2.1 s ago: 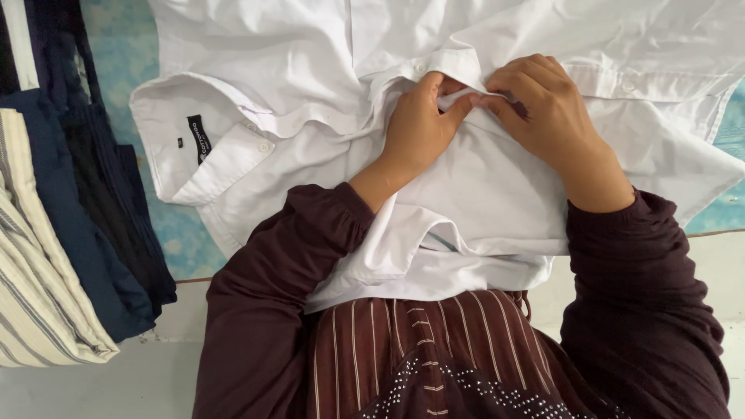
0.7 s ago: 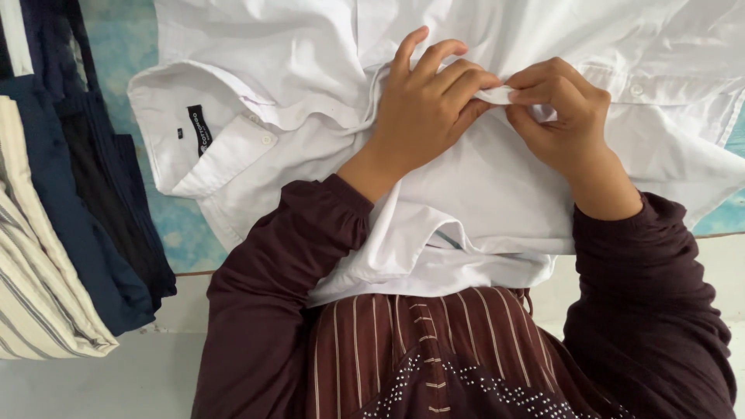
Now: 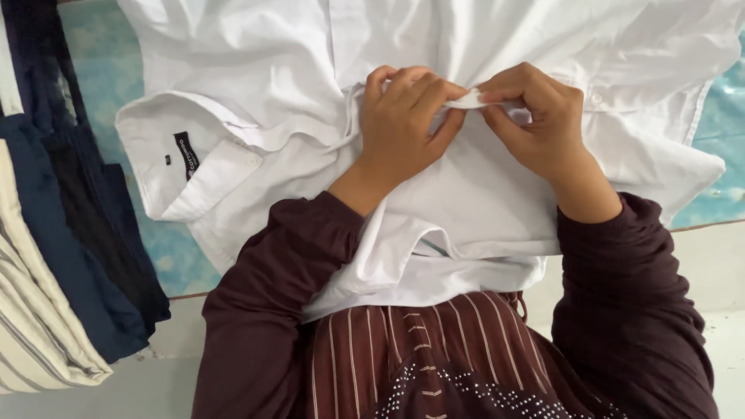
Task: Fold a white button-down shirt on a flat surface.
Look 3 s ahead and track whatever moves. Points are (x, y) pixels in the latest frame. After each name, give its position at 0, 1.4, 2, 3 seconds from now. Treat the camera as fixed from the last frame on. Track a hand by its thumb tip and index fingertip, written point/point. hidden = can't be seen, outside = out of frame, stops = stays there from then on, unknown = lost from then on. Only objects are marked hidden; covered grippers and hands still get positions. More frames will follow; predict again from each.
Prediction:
left hand: (463, 107)/(460, 95) (456, 105)/(465, 83) (448, 94)/(467, 67) (458, 96)/(448, 93)
right hand: (485, 102)/(490, 97) (488, 95)/(488, 90) (494, 90)/(490, 87) (551, 93)/(539, 97)

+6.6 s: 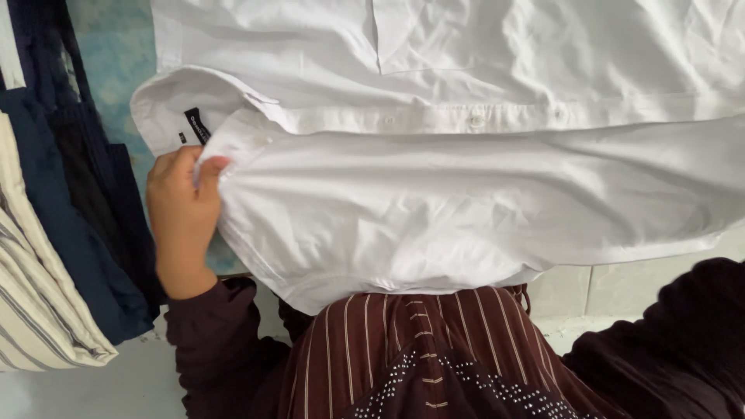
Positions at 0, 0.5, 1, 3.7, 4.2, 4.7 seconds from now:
white button-down shirt: (460, 134) (454, 142) (454, 137) (449, 112) (455, 116) (460, 119)
left hand: (227, 157)/(206, 156) (223, 160)/(206, 167) (273, 269)/(236, 257) (218, 146)/(211, 160) (301, 171)/(263, 125) (286, 172)/(252, 126)

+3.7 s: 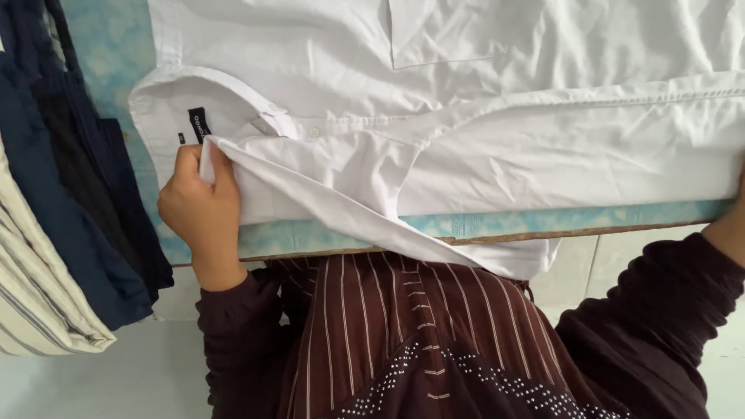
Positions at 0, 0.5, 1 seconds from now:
left hand: (218, 145)/(211, 159) (304, 173)/(265, 126) (288, 174)/(254, 127)

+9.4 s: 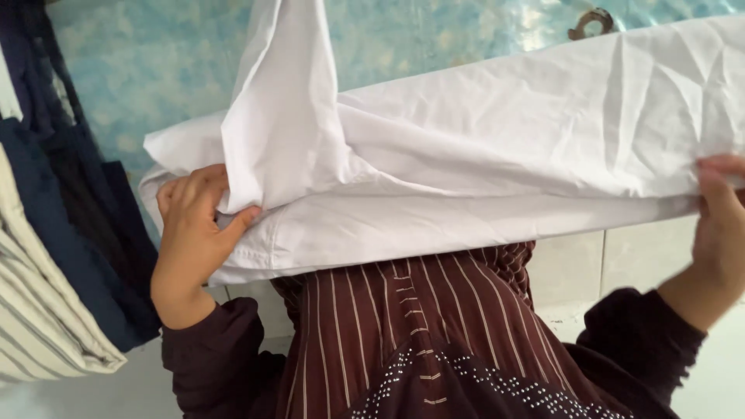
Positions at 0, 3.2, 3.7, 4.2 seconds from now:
white button-down shirt: (466, 151) (432, 160) (472, 140) (478, 142)
left hand: (257, 213)/(238, 182) (246, 233)/(253, 223) (249, 177)/(238, 158) (189, 152)/(187, 145)

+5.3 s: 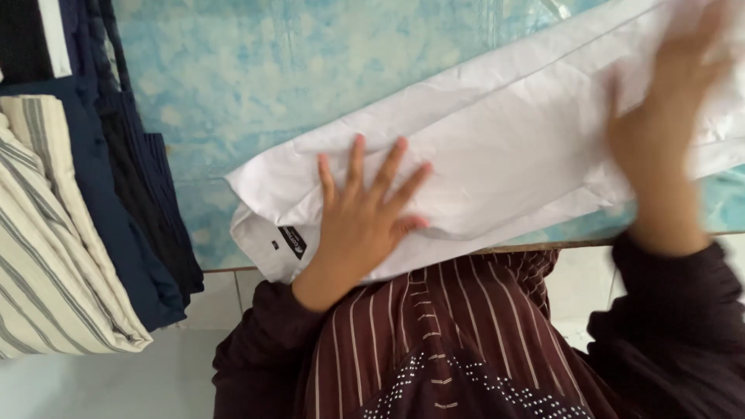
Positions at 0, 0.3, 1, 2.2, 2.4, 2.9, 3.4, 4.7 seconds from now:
white button-down shirt: (501, 145) (501, 145) (507, 135) (706, 68) (707, 73) (549, 80) (531, 87) (502, 95)
left hand: (425, 222)/(424, 165) (419, 218)/(413, 158) (290, 202)/(236, 170) unknown
right hand: (605, 89)/(639, 55) (529, 107)/(531, 59) (473, 230)/(464, 155) outside outside/(737, 80) (679, 27)/(644, 13) outside (497, 172)/(513, 114)

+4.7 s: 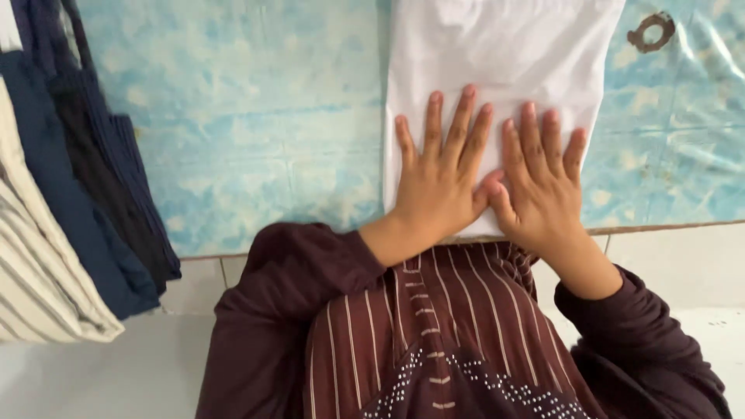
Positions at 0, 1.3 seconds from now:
left hand: (493, 173)/(484, 105) (377, 235)/(414, 173)
right hand: (490, 178)/(510, 118) (548, 239)/(580, 175)

